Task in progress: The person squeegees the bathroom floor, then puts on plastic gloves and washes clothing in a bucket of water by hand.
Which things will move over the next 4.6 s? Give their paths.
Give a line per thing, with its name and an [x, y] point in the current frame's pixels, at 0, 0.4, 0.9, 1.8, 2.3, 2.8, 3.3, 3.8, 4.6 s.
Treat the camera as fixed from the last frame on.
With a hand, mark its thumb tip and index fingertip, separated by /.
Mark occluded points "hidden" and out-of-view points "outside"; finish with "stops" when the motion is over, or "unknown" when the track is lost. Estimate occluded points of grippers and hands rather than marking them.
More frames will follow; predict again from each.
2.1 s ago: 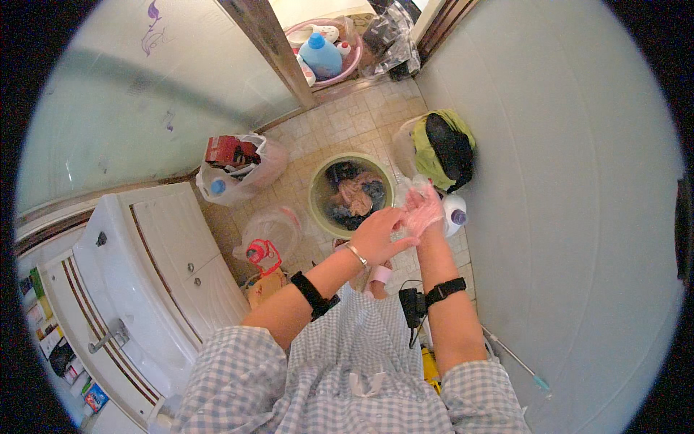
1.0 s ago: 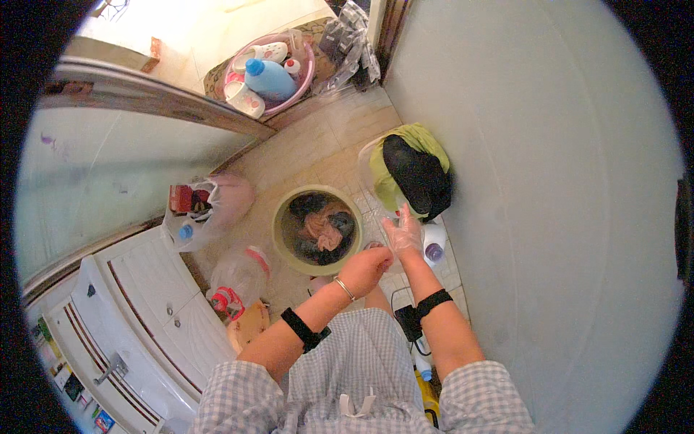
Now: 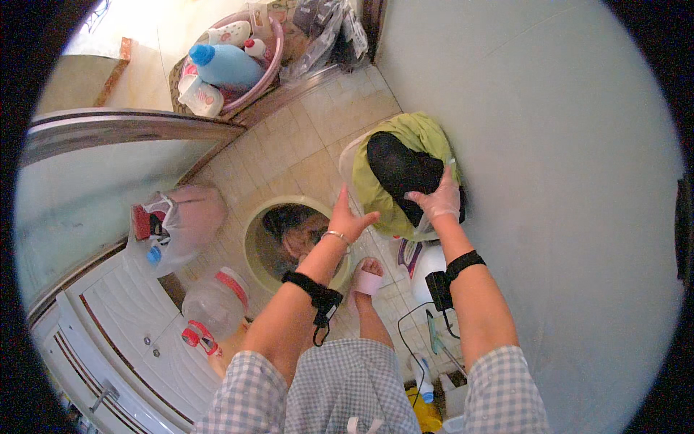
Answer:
green and black clothes bundle: [407, 176] [408, 172] [410, 194] [116, 416] outside [140, 415] [137, 407] stops
black smartphone: hidden hidden hidden hidden hidden hidden [385, 202] [385, 202] [413, 180]
left hand: [375, 215]/[344, 187] [393, 202]/[380, 181] [384, 239]/[375, 212] outside/[143, 427] outside [152, 431]/[151, 426] [154, 411]/[148, 399] [263, 377]/[244, 355] [306, 326]/[292, 310]
right hand: [414, 194]/[447, 168] [421, 193]/[442, 185] [428, 238]/[450, 222] unknown

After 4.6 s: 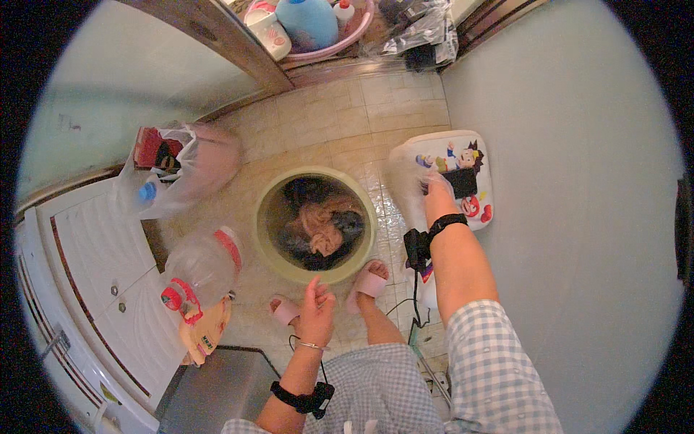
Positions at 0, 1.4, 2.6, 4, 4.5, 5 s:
black smartphone: [455, 183] [153, 338] outside outside stops
left hand: [331, 298]/[317, 278] [174, 368]/[160, 350] outside outside outside outside
right hand: [427, 182]/[428, 172] [183, 364]/[169, 341] outside outside outside outside

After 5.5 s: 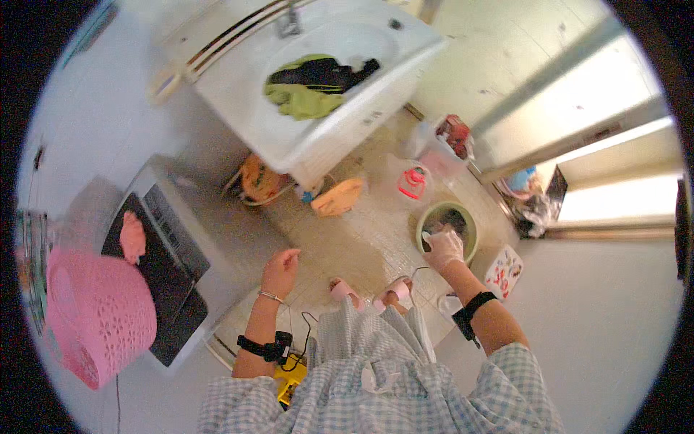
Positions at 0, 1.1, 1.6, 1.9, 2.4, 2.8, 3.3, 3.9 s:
clear plastic jug with red handle: [403, 179] [403, 179] [403, 179] [403, 179] [403, 179] [403, 179] [401, 178] [394, 150]
left hand: [296, 258]/[297, 252] [386, 280]/[376, 275] [396, 277]/[386, 273] [448, 240]/[440, 240] [451, 239]/[443, 241] [414, 205]/[409, 209] [404, 201]/[396, 199] [391, 172]/[387, 169]
right hand: [431, 254]/[431, 241] [466, 315]/[468, 315] [464, 304]/[465, 308] [475, 256]/[473, 259] [484, 229]/[486, 230] [431, 182]/[432, 178] [412, 190]/[411, 176] [404, 151]/[399, 136]

